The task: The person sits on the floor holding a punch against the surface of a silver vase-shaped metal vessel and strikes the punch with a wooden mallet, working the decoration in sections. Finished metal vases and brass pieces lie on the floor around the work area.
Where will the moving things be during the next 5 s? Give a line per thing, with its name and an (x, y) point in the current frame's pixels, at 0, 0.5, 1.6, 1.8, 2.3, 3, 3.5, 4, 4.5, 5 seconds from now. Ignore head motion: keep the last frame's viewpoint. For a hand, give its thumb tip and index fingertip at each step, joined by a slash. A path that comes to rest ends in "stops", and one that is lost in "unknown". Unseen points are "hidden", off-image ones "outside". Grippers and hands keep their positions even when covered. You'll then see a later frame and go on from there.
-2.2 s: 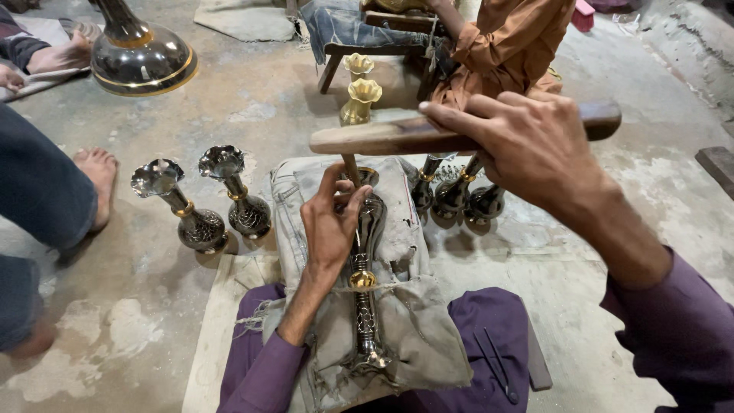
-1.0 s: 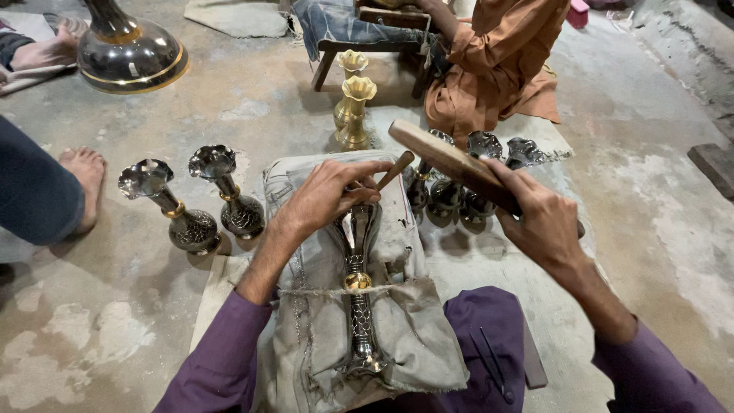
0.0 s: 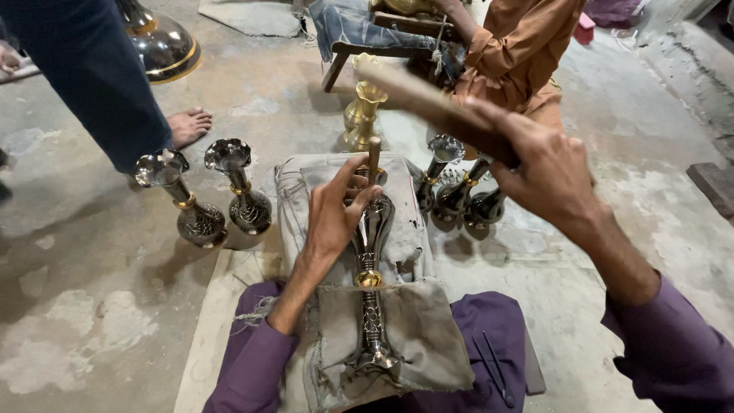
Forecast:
long wooden mallet: (470, 126) (468, 129) (457, 132) (466, 147) (471, 205) (492, 200) (500, 162) (456, 108) (428, 106) (455, 118)
slim metal punch: (374, 165) (364, 168) (364, 168) (374, 168) (406, 188) (406, 190) (393, 178) (357, 168) (344, 174) (375, 171)
left hand: (383, 185)/(372, 150) (376, 187)/(364, 163) (378, 183)/(362, 153) (383, 188)/(374, 153) (386, 209)/(411, 180) (387, 210)/(404, 183) (382, 201)/(390, 166) (369, 190)/(356, 163) (363, 194)/(341, 169) (378, 194)/(372, 155)
right hand: (498, 154)/(478, 98) (481, 143)/(455, 99) (468, 144)/(438, 98) (491, 168)/(467, 117) (482, 241)/(483, 193) (491, 228)/(507, 186) (493, 203)/(499, 150) (479, 139)/(466, 88) (456, 122)/(412, 75) (493, 151)/(472, 99)

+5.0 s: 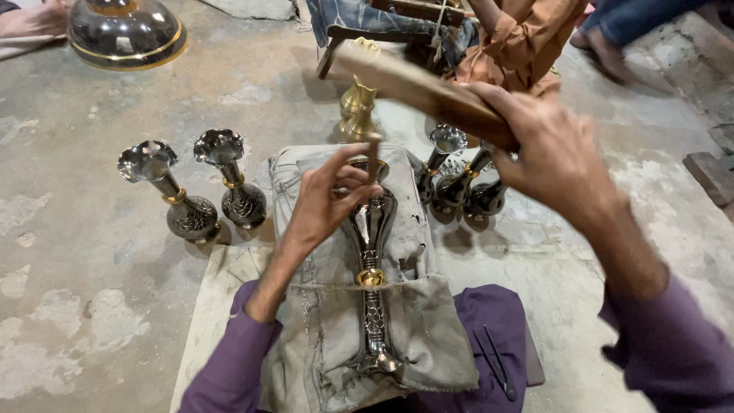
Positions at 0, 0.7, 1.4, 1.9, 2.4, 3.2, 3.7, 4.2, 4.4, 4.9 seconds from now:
long wooden mallet: (459, 108) (480, 204) (488, 175) (475, 133) (450, 139) (494, 210) (463, 238) (467, 245) (464, 248) (475, 234)
slim metal punch: (374, 163) (406, 192) (394, 176) (363, 168) (347, 182) (406, 200) (404, 209) (400, 218) (399, 220) (386, 187)
left hand: (378, 187)/(371, 146) (389, 211)/(416, 176) (385, 199)/(395, 164) (370, 191)/(362, 161) (365, 199)/(347, 172) (387, 216)/(406, 188) (387, 217)/(404, 199) (382, 217)/(404, 206) (375, 216)/(404, 208) (373, 206)/(389, 176)
right hand: (498, 143)/(477, 87) (501, 227)/(502, 191) (503, 195)/(499, 150) (489, 139)/(459, 108) (456, 139)/(422, 105) (481, 246)/(496, 220) (472, 266)/(480, 241) (472, 263)/(482, 247) (472, 265)/(479, 246) (477, 256)/(490, 225)

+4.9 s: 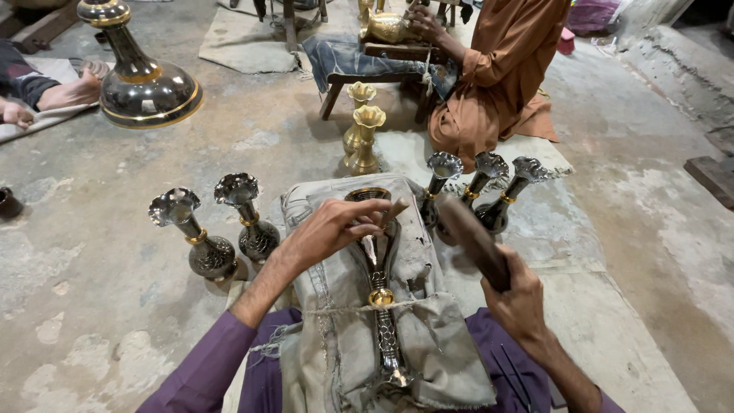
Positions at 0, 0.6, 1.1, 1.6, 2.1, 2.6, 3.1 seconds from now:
long wooden mallet: (482, 252) (491, 231) (491, 212) (469, 180) (423, 149) (410, 168) (464, 232)
slim metal punch: (391, 213) (390, 220) (380, 214) (368, 210) (343, 218) (343, 222) (387, 218)
left hand: (380, 232)/(393, 203) (379, 237)/(391, 207) (375, 230)/(381, 199) (367, 228)/(366, 199) (357, 227)/(346, 207) (356, 228)/(343, 213) (377, 238)/(385, 203)
right hand: (486, 274)/(495, 243) (501, 246)/(498, 209) (501, 224)/(489, 186) (483, 200)/(463, 159) (454, 168)/(422, 122) (444, 175)/(404, 140) (478, 254)/(451, 208)

